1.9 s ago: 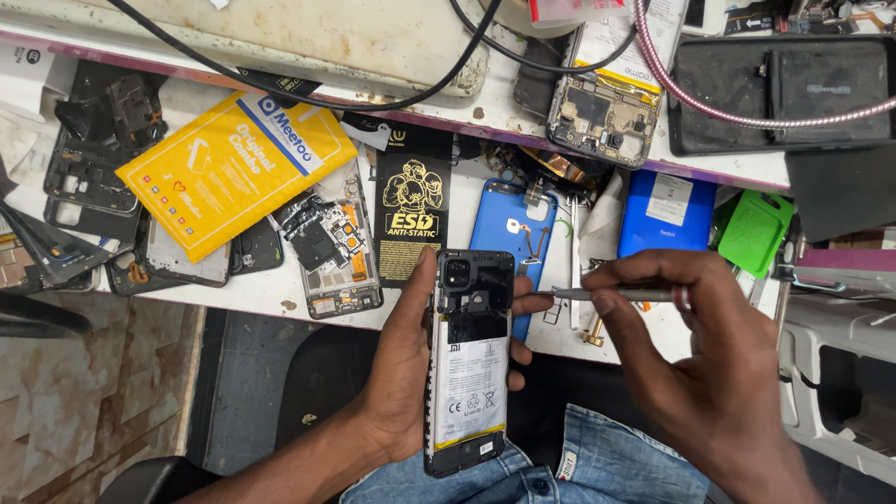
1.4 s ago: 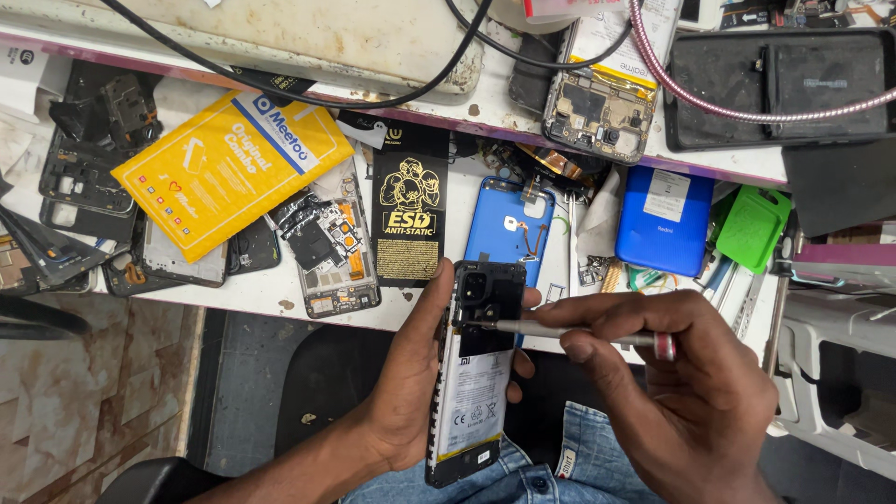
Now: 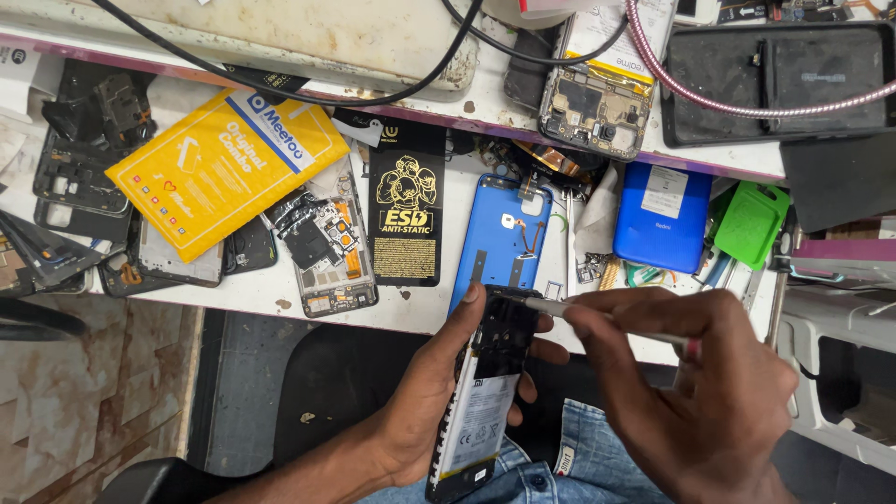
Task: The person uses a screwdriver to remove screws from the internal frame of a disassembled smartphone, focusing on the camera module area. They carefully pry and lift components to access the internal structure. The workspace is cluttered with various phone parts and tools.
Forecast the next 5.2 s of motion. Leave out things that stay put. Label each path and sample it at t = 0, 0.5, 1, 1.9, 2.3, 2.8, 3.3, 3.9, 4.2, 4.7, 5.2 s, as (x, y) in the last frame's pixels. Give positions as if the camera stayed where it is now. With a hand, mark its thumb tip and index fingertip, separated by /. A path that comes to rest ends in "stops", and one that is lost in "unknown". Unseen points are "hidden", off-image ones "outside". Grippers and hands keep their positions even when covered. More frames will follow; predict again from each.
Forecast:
opened smartphone with white battery: (484, 393) (486, 398) (483, 398) (467, 369) (465, 361) (463, 362) (474, 373) (493, 393) (499, 402) (505, 420) (498, 410)
silver screwdriver with red cap: (609, 321) (600, 308) (602, 304) (626, 298) (602, 301) (652, 293) (678, 269) (683, 277) (678, 284) (686, 291) (734, 342)
black plastic motherboard cover: (505, 325) (510, 332) (508, 331) (467, 296) (463, 287) (460, 288) (480, 298) (520, 338) (533, 352) (547, 373) (533, 356)
left hand: (468, 291)/(547, 324) (467, 288)/(554, 339) (468, 286)/(549, 339) (408, 257)/(524, 286) (398, 248)/(525, 275) (396, 250)/(525, 278) (414, 257)/(549, 298) (460, 282)/(576, 349) (476, 301)/(583, 365) (494, 325)/(592, 398) (476, 298)/(586, 381)
right hand: (588, 305)/(633, 306) (584, 330)/(618, 286) (606, 332)/(619, 288) (614, 301)/(648, 270) (589, 309)/(614, 283) (643, 289)/(685, 263) (686, 246)/(723, 230) (714, 245)/(732, 226) (703, 251)/(712, 232) (710, 251)/(710, 218) (681, 253)/(678, 261)

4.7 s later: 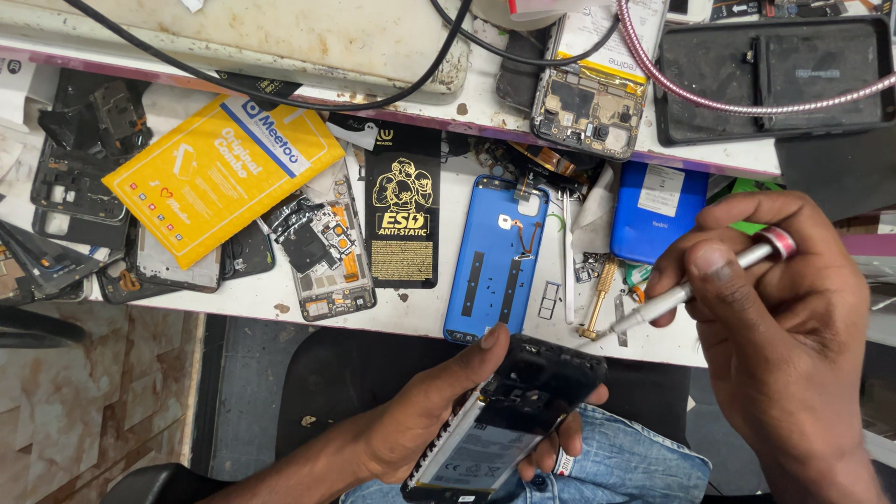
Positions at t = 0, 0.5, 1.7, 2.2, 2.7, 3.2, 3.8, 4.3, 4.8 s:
opened smartphone with white battery: (504, 421) (496, 411) (459, 373) (458, 379) (461, 378) (464, 375) (474, 382) (476, 388) (493, 412)
silver screwdriver with red cap: (686, 291) (734, 343) (695, 289) (585, 287) (583, 285) (650, 283) (653, 294) (627, 301) (634, 317)
black plastic motherboard cover: (545, 375) (530, 358) (584, 243) (510, 202) (506, 212) stops
phone motherboard with metal shields: hidden hidden (463, 294) (464, 297) (467, 296) (474, 293) (483, 301) (491, 309) (527, 351)
left hand: (492, 326)/(591, 399) (474, 299)/(585, 382) (411, 265)/(506, 307) (411, 271)/(508, 313) (414, 269)/(514, 313) (414, 264)/(527, 304) (415, 265)/(552, 309) (427, 270)/(547, 315) (470, 298)/(567, 385)
right hand: (710, 251)/(710, 217) (680, 252)/(678, 261) (625, 252)/(633, 238) (554, 265)/(537, 218) (553, 274)/(529, 232) (690, 216)/(669, 232) (655, 272)/(684, 249) (633, 281)/(663, 269) (650, 258)/(643, 246)

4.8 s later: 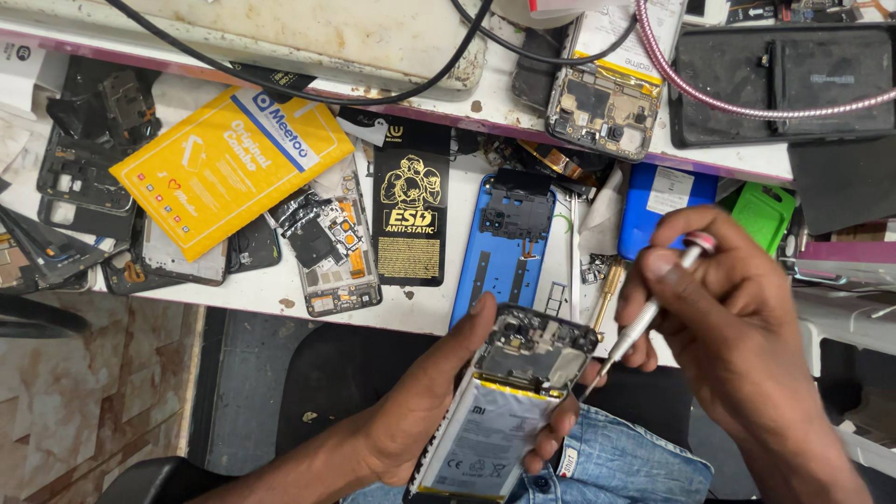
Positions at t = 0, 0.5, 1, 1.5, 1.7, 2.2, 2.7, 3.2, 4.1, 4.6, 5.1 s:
opened smartphone with white battery: (501, 409) (491, 393) (488, 388) (493, 397) (491, 395) (493, 404) (496, 402) (494, 395) (491, 392) (490, 390) (463, 377)
silver screwdriver with red cap: (644, 316) (673, 297) (660, 298) (627, 308) (651, 294) (642, 303) (688, 365) (640, 372) (658, 388) (668, 385) (668, 340)
phone motherboard with metal shields: (536, 349) (513, 320) (507, 313) (515, 322) (510, 319) (523, 335) (522, 333) (515, 324) (522, 326) (552, 325) (585, 258)
left hand: (479, 294)/(575, 383) (447, 269)/(576, 339) (443, 267)/(567, 335) (448, 274)/(579, 347) (448, 269)/(576, 345) (471, 284)/(568, 381) (463, 285)/(586, 368) (452, 283)/(568, 345) (449, 274)/(562, 335) (444, 273)/(564, 333) (422, 264)/(518, 311)
right hand: (662, 257)/(654, 245) (687, 259)/(709, 242) (674, 261)/(699, 248) (649, 252)/(643, 255) (681, 247)/(683, 240) (655, 252)/(660, 247) (623, 296)/(613, 291) (565, 371)/(566, 300) (584, 353)/(589, 319) (596, 337)/(597, 314) (633, 237)/(622, 266)

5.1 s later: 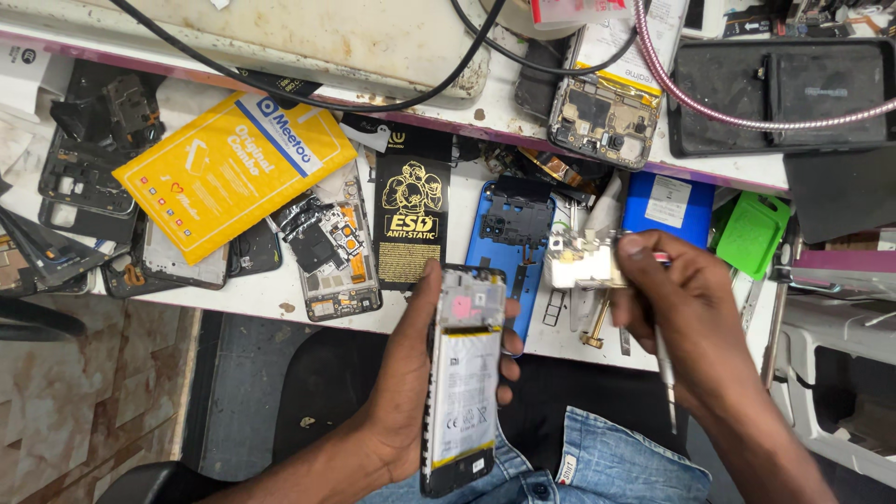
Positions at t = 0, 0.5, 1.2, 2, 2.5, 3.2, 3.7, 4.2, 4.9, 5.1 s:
opened smartphone with white battery: (463, 379) (453, 369) (457, 373) (458, 368) (467, 363) (472, 274) (529, 429) (488, 395) stops
silver screwdriver with red cap: (664, 343) (653, 304) (664, 323) (594, 328) (602, 331) (635, 352) (608, 333) (667, 298) (622, 335) (611, 330)
phone motherboard with metal shields: (585, 262) (569, 254) (605, 262) (518, 239) stops
left hand: (423, 268)/(517, 315) (406, 255)/(501, 302) (413, 257)/(509, 307) (403, 254)/(509, 286) (400, 245)/(532, 282) (270, 212)/(435, 202) (467, 305)/(558, 344) (422, 268)/(543, 316) (432, 276)/(535, 315) (433, 275)/(527, 307)
right hand: (630, 243)/(618, 271) (613, 273)/(626, 270) (617, 284)/(635, 290) (545, 265)/(530, 264) (559, 268)/(546, 251) (571, 302)/(577, 292) (544, 346)/(558, 340) (668, 286)/(722, 268) (591, 327)/(668, 331) (579, 321)/(644, 320)

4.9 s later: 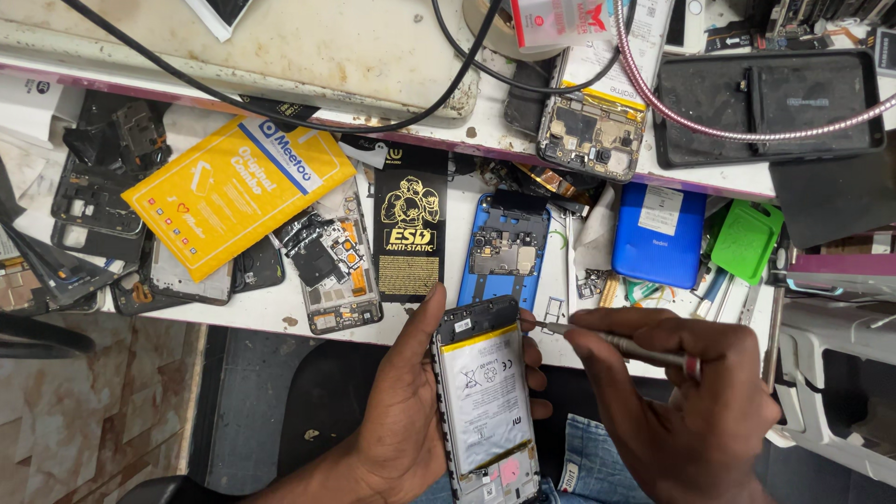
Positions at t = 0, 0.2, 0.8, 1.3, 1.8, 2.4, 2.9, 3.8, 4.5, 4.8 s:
silver screwdriver with red cap: (616, 343) (605, 338) (598, 318) (599, 315) (614, 308) (600, 309) (608, 307) (596, 322) (597, 312) (603, 312)
left hand: (430, 289)/(531, 324) (430, 288)/(523, 317) (425, 290)/(522, 319) (426, 287)/(521, 322) (421, 282)/(518, 311) (416, 274)/(521, 303) (426, 281)/(526, 308) (436, 289)/(531, 314) (434, 289)/(533, 324) (435, 290)/(534, 322)
right hand: (586, 336)/(659, 338) (574, 330)/(636, 328) (576, 333)/(623, 303) (580, 334)/(616, 294) (600, 317)/(638, 288) (587, 317)/(625, 290) (596, 312)/(637, 295) (579, 320)/(630, 309) (607, 349)/(613, 302) (608, 339)/(623, 294)

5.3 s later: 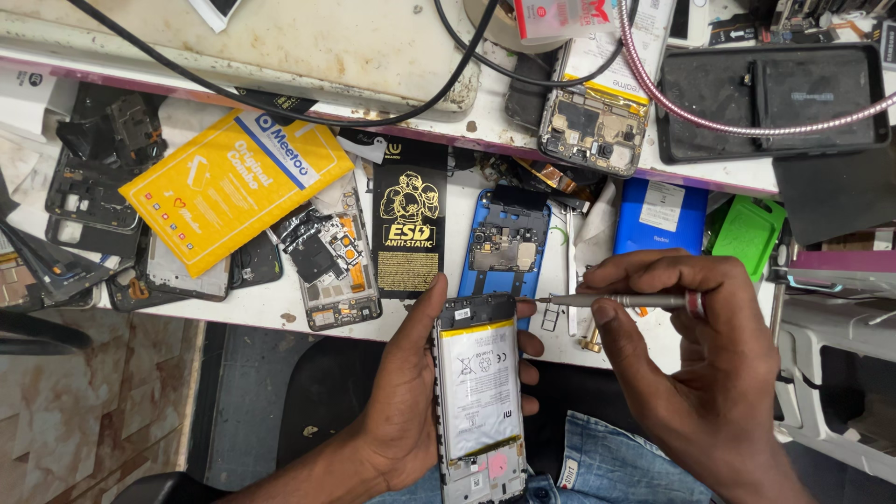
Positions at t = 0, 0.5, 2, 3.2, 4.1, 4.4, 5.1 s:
opened smartphone with white battery: (482, 402) (474, 391) (486, 403) (490, 410) (491, 411) (491, 411) (472, 386)
silver screwdriver with red cap: (619, 301) (593, 300) (588, 334) (578, 326) (586, 326) (585, 326) (615, 312)
left hand: (431, 277)/(533, 313) (419, 268)/(523, 291) (440, 281)/(542, 315) (446, 286)/(541, 328) (452, 283)/(554, 350) (454, 282)/(555, 351) (405, 265)/(513, 283)
right hand: (606, 310)/(643, 279) (582, 312)/(611, 282) (582, 337)/(620, 320) (561, 328)/(592, 297) (582, 348)/(600, 301) (577, 338)/(603, 297) (605, 321)/(635, 283)

